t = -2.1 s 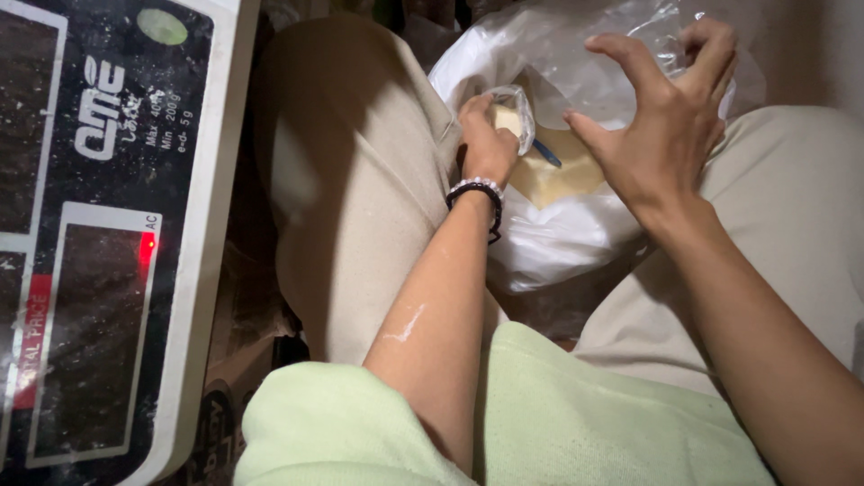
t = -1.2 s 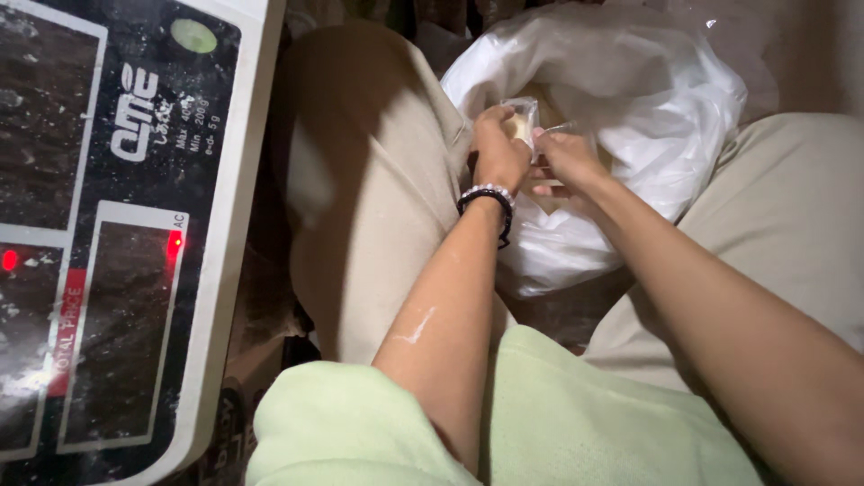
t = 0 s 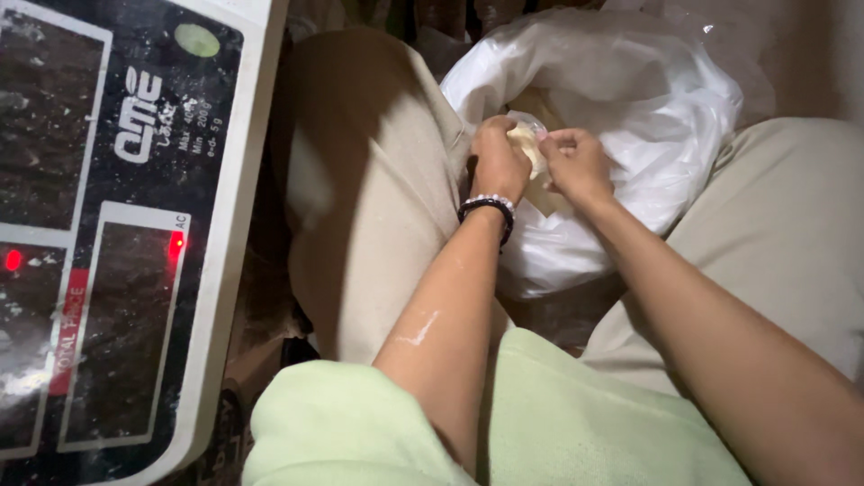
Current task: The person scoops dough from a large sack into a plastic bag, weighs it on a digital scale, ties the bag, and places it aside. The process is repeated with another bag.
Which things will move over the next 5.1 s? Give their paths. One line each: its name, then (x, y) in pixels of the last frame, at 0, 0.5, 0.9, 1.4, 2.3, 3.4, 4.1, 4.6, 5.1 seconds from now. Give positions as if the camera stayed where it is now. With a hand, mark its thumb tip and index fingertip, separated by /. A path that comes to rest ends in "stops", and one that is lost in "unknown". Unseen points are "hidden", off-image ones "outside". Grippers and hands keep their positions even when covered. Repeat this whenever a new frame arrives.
small clear plastic bag of pale yellow powder: (527, 146) (527, 141) (543, 141) (537, 150) (531, 153) (530, 149) (534, 162) (533, 170) (550, 179)
left hand: (509, 144)/(511, 118) (518, 156)/(511, 114) (515, 136)/(527, 111) (511, 150)/(526, 121) (514, 159)/(521, 129) (511, 148)/(516, 121) (515, 159)/(524, 129) (508, 163)/(514, 141) (519, 168)/(526, 140)
right hand: (540, 136)/(546, 142) (541, 131)/(545, 148) (576, 108)/(586, 125) (576, 125)/(585, 133) (556, 137)/(566, 145) (551, 133)/(556, 142) (550, 151)/(564, 149) (552, 162)/(571, 174) (569, 156)/(598, 176)

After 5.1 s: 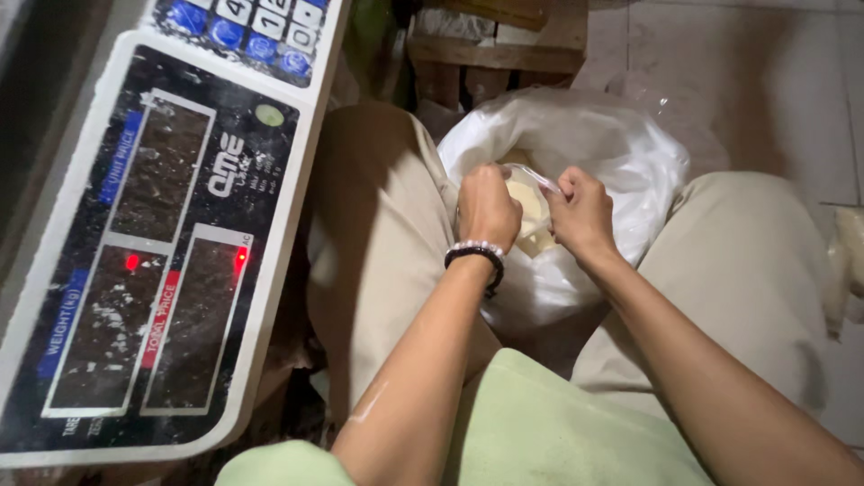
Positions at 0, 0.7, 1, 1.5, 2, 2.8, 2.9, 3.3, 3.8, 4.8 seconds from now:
small clear plastic bag of pale yellow powder: (528, 204) (544, 211) (549, 212) (553, 223) (546, 265) (445, 475) outside hidden hidden hidden
left hand: (501, 195)/(507, 172) (512, 189)/(517, 163) (513, 182)/(519, 157) (511, 176)/(521, 138) (510, 190)/(514, 139) unknown
right hand: (543, 185)/(567, 201) (559, 177)/(592, 204) (569, 166)/(605, 194) (591, 151)/(630, 191) (620, 136)/(670, 192) unknown

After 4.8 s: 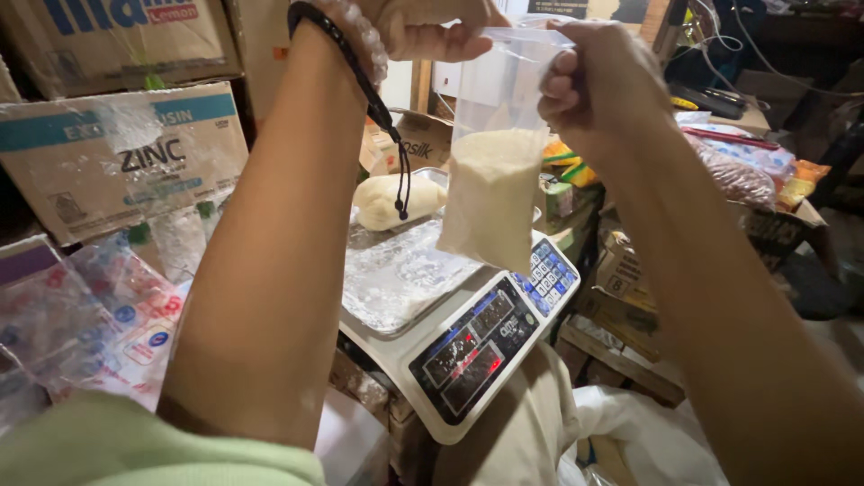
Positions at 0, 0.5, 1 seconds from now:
small clear plastic bag of pale yellow powder: (497, 162) (440, 165) (426, 169)
left hand: (480, 44)/(490, 41) (433, 64)/(424, 58) (421, 55)/(413, 64)
right hand: (566, 37)/(547, 29) (483, 65)/(483, 63) (453, 67)/(473, 71)

